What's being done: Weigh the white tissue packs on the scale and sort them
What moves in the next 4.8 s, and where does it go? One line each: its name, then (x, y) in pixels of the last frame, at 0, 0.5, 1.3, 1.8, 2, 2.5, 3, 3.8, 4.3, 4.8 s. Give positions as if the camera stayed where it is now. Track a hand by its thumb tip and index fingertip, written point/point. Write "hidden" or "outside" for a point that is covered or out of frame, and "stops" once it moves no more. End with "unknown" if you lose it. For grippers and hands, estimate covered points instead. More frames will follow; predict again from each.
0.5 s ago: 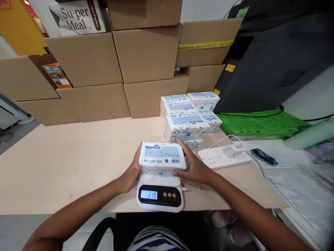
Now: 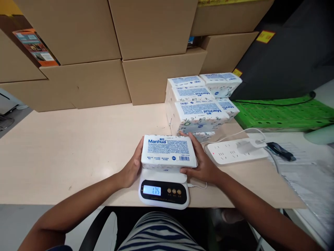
white and blue tissue pack: (168, 152) (168, 152) (169, 153) (166, 151) (163, 151) (169, 150) (314, 56) (228, 90) stops
left hand: (136, 156)/(147, 138) (137, 156)/(147, 134) (139, 158)/(150, 136) (133, 157)/(138, 134) (110, 146)/(121, 129) (135, 154)/(147, 131) (293, 39)/(250, 36) (139, 120)/(134, 115) (138, 124)/(134, 118) (139, 123)/(135, 117)
right hand: (179, 170)/(189, 131) (178, 172)/(188, 132) (179, 172)/(188, 133) (178, 172)/(188, 131) (205, 165)/(220, 139) (191, 186)/(198, 138) outside (206, 118)/(208, 98) (186, 150)/(178, 144) (177, 149)/(174, 143)

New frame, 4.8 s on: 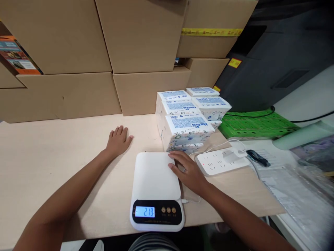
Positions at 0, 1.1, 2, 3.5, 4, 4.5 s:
white and blue tissue pack: (189, 130) (189, 130) (189, 130) (156, 176) (159, 172) (158, 173)
left hand: (131, 136)/(126, 129) (131, 135)/(127, 129) (132, 129)/(129, 120) unknown
right hand: (170, 163)/(167, 156) (166, 169)/(165, 159) (193, 163)/(190, 150) (185, 178)/(179, 158) (181, 198)/(175, 156) (189, 201)/(178, 155)

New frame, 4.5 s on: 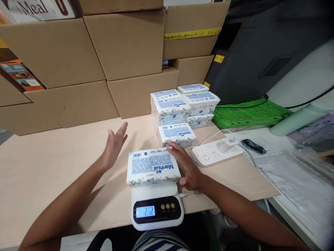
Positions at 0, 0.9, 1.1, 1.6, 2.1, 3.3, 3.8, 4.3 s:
white and blue tissue pack: (153, 167) (153, 168) (153, 168) (125, 165) (77, 147) (70, 128) stops
left hand: (108, 128)/(126, 120) (105, 152)/(115, 145) (84, 167)/(99, 152) (73, 194)/(93, 154) (35, 147)/(57, 141) unknown
right hand: (181, 188)/(169, 149) (202, 178)/(200, 135) (214, 174)/(213, 138) (133, 202)/(142, 151) (81, 152)/(78, 140) (80, 143)/(85, 119) unknown

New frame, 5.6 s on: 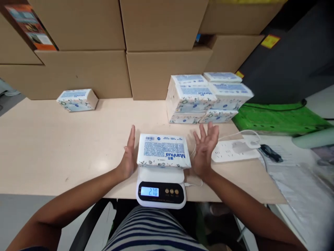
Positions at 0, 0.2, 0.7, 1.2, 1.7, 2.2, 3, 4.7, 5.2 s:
white and blue tissue pack: (163, 151) (163, 151) (163, 151) (163, 151) (163, 151) (163, 151) (163, 151) (67, 95) (73, 98)
left hand: (126, 143)/(133, 126) (125, 136)/(134, 124) (125, 134)/(139, 124) (126, 135)/(142, 126) (128, 135)/(142, 127) (129, 135)/(143, 128) (108, 139)/(128, 126) (61, 153)/(52, 147) (62, 153)/(53, 148)
right hand: (203, 143)/(218, 121) (211, 139)/(222, 118) (212, 142)/(211, 121) (214, 145)/(207, 124) (209, 148)/(208, 125) (208, 149)/(204, 126) (216, 156)/(218, 130) (71, 105)/(82, 82) (79, 105)/(81, 88)

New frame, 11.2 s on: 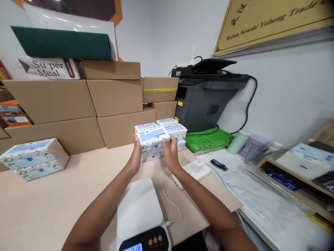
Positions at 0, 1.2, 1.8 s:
white and blue tissue pack: (154, 142) (145, 194) (148, 195)
left hand: (135, 131)/(143, 126) (105, 194)/(118, 178) (95, 188)/(109, 172)
right hand: (165, 137)/(166, 135) (165, 183)/(156, 167) (180, 177)/(167, 161)

